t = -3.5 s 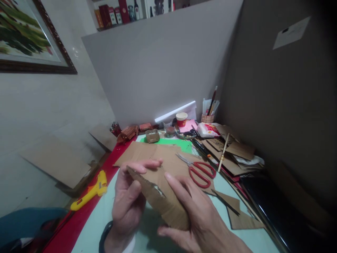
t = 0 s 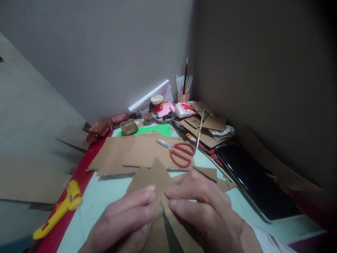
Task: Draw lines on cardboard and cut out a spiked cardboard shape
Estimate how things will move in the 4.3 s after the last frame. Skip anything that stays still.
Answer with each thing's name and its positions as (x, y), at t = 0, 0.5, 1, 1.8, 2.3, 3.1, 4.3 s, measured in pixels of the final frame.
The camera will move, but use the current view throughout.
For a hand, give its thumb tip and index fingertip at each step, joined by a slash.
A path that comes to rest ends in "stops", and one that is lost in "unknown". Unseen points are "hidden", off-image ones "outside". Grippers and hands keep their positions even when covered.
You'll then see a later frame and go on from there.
spiked cardboard cutout: (158, 207) (158, 214) (157, 217) (117, 235) (144, 206) (153, 203) (151, 205)
right hand: (160, 202)/(153, 208) (165, 201)/(152, 209) (144, 220)/(146, 211) outside/(127, 189) (155, 189)/(145, 164) (158, 190)/(164, 188) (158, 179)/(156, 176)

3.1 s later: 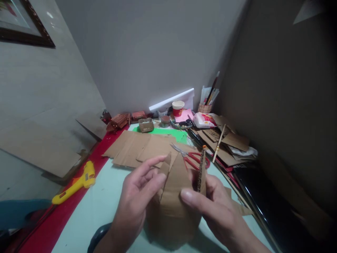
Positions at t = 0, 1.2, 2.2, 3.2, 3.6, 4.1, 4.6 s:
spiked cardboard cutout: (174, 202) (173, 204) (181, 206) (180, 203) (174, 206) (175, 202) (181, 199)
left hand: (165, 170)/(163, 157) (181, 190)/(161, 148) (174, 187)/(163, 156) unknown
right hand: (182, 192)/(184, 192) (184, 181)/(178, 178) (187, 176)/(189, 191) (191, 183)/(196, 204) (187, 191)/(199, 219) (189, 188)/(212, 220) (196, 188)/(221, 222)

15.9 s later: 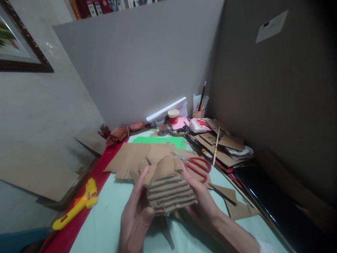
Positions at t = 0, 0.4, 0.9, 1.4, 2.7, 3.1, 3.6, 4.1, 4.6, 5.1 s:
small cardboard house model with window: (169, 187) (166, 189) (160, 197) (152, 198) (162, 213) (162, 208) (153, 196) (158, 193) (168, 186) (165, 188)
right hand: (179, 163)/(160, 166) (169, 175)/(162, 179) (160, 182)/(147, 191) (165, 180)/(169, 192) (180, 192)/(168, 184) (180, 190)/(167, 181) (175, 189)/(162, 179) (176, 176)/(165, 171) (178, 161)/(169, 167) (180, 166)/(168, 165)

